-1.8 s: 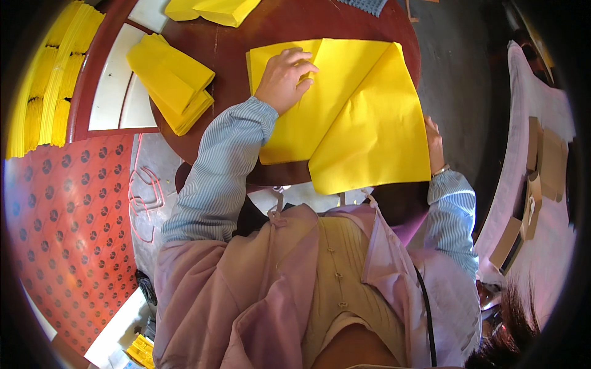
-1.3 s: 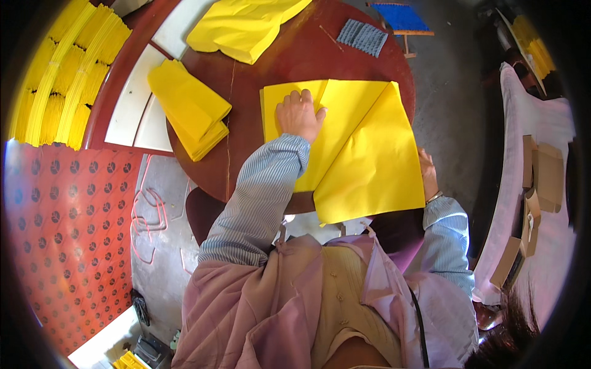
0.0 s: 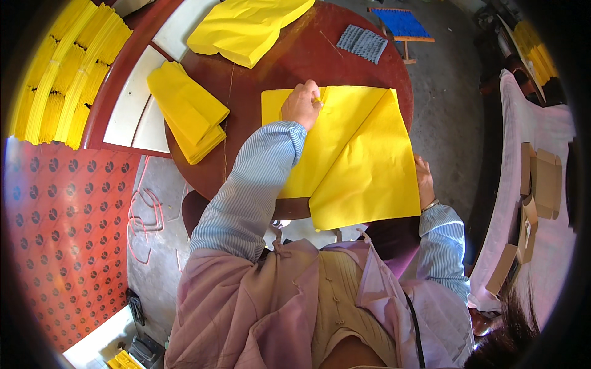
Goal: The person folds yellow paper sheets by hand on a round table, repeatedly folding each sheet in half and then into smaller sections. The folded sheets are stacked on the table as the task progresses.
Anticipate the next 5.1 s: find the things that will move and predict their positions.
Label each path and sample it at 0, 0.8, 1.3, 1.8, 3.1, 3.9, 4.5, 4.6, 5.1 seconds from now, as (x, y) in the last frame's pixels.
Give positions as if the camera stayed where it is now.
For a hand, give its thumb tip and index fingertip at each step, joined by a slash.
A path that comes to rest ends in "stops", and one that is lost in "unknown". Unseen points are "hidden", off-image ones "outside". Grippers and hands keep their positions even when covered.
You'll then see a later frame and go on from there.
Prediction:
yellow paper sheet: (342, 152) (341, 152) (342, 154) (339, 145) (332, 138) (335, 139) (330, 126) stops
left hand: (318, 103)/(313, 97) (321, 117)/(331, 100) (332, 139)/(344, 103) (391, 195)/(407, 167) (274, 110)/(265, 104) (285, 171)/(286, 152) (279, 190)/(278, 155) (276, 172)/(267, 140) (270, 166)/(249, 136)
right hand: (398, 173)/(398, 160) (400, 172)/(400, 159) (401, 175)/(398, 162) (402, 168)/(397, 155) (401, 171)/(391, 161) (404, 174)/(395, 165) (404, 161)/(400, 154) (404, 155)/(403, 148) (396, 149)/(399, 143)

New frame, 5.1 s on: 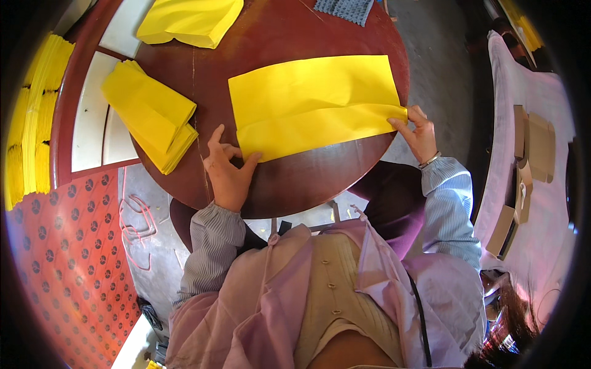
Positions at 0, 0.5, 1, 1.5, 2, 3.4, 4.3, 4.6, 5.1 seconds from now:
yellow paper sheet: (316, 104) (313, 104) (312, 105) (310, 100) (310, 99) (306, 93) stops
stack of folded yellow paper: (151, 113) (151, 113) (151, 113) (151, 113) (151, 113) (147, 107) (162, 102) (163, 105) (159, 110)
left hand: (253, 156)/(224, 127) (246, 152)/(222, 130) (250, 150)/(226, 129) (273, 138)/(272, 117) (318, 130)/(308, 99) (181, 152)/(160, 136) (143, 102)/(135, 104) (144, 89)/(138, 83) (142, 100)/(138, 88)
right hand: (392, 120)/(394, 112) (387, 119)/(395, 116) (386, 120)/(396, 120) (379, 121)/(389, 120) (380, 119)/(390, 113) (195, 96)/(195, 79) (186, 105)/(185, 80) (179, 126)/(180, 93) (163, 125)/(166, 89)

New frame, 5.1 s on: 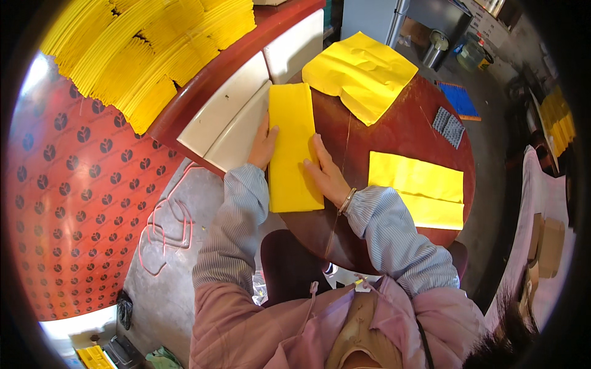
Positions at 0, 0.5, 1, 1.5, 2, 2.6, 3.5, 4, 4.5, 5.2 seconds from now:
yellow paper sheet: (417, 189) (417, 189) (417, 189) (417, 189) (417, 189) (418, 194) (397, 229) (399, 223) (402, 211) (403, 217)
left hand: (276, 127)/(271, 114) (266, 184)/(266, 183) (266, 184)/(268, 187) (268, 185)/(268, 185) outside (408, 216)/(405, 204) (410, 250)/(429, 225) (399, 233)/(415, 213) (353, 227)/(345, 190) (352, 224)/(343, 205)
right hand: (305, 163)/(316, 134) (315, 184)/(322, 167) (313, 181)/(320, 166) (314, 180)/(321, 164) (402, 243)/(399, 236) (440, 231)/(444, 227) (449, 246)/(452, 229) (444, 247)/(434, 232) (449, 230)/(447, 222) (446, 228)/(456, 219)

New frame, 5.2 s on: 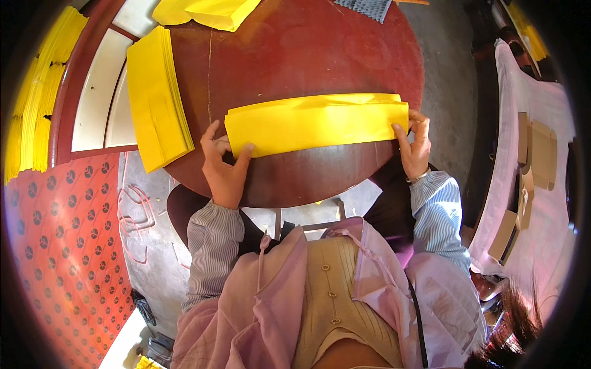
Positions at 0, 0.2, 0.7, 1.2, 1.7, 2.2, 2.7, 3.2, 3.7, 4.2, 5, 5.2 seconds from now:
yellow paper sheet: (318, 123) (317, 122) (317, 122) (317, 123) (317, 122) (313, 109) (313, 104) (314, 108) (313, 109) (313, 114) (316, 121) (316, 124)
left hand: (250, 149)/(229, 132) (255, 158)/(229, 125) (249, 149)/(223, 129) (251, 151)/(220, 123) (298, 138)/(295, 110) (308, 131)/(292, 97) (294, 123)/(291, 93) (270, 140)/(265, 135) (279, 133)/(293, 119) (277, 143)/(271, 139) (272, 158)/(281, 146) (258, 171)/(265, 160)
right hand: (394, 126)/(407, 113) (390, 134)/(406, 108) (394, 132)/(409, 104) (393, 131)/(409, 108) (392, 129)/(407, 108) (330, 126)/(329, 94) (322, 122)/(315, 96) (346, 130)/(349, 124) (333, 126)/(322, 112) (352, 129)/(361, 131) (304, 145)/(298, 137) (326, 153)/(320, 146)

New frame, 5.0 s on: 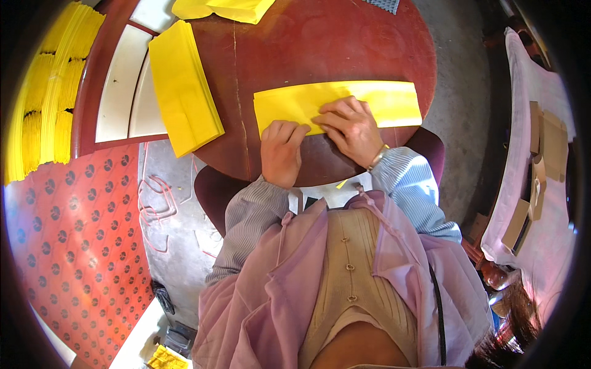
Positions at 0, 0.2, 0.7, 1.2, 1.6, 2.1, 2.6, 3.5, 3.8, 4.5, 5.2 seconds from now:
yellow paper sheet: (338, 106) (338, 109) (341, 109) (341, 108) (339, 109) (342, 108) (342, 109) (342, 113) stops
left hand: (298, 140)/(306, 129) (285, 153)/(292, 142) (303, 139)/(304, 129) (296, 145)/(303, 135) (300, 145)/(304, 135) (321, 135)/(318, 128) (308, 136)/(304, 133) (305, 148)/(304, 137) (301, 143)/(299, 134) (298, 152)/(301, 143) (301, 153)/(301, 144)
right hand: (328, 128)/(323, 120) (349, 135)/(343, 128) (359, 133)/(358, 128) (328, 134)/(319, 119) (346, 134)/(341, 124) (380, 133)/(381, 128) (390, 129)/(394, 123) (384, 141)/(386, 135) (382, 135)/(387, 132) (391, 139)/(394, 131) (347, 149)/(342, 135)

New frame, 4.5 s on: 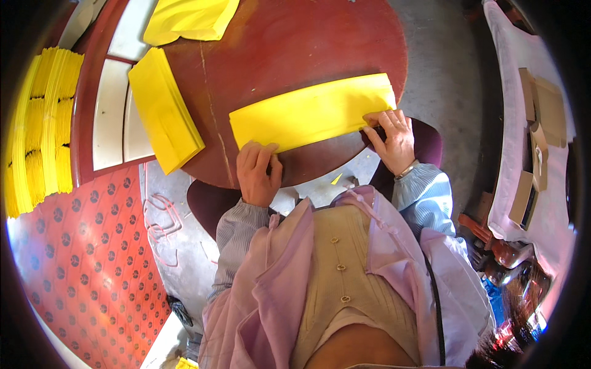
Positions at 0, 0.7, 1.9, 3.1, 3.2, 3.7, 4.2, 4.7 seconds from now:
yellow paper sheet: (313, 112) (314, 115) (314, 114) (309, 117) (309, 116) (312, 120) (325, 138) (225, 119)
left hand: (276, 156)/(277, 146) (279, 155)/(278, 147) (296, 139)/(273, 110) (284, 135)/(241, 110) (285, 136)/(241, 110) (261, 108)/(239, 84) (321, 152)/(329, 143) (215, 121)/(216, 104)
right hand: (368, 128)/(370, 120) (322, 145)/(315, 133) (378, 133)/(381, 120) (354, 107)/(365, 76) (355, 107)/(364, 76) (378, 128)/(383, 122) (391, 155)/(377, 144) (276, 153)/(260, 137)

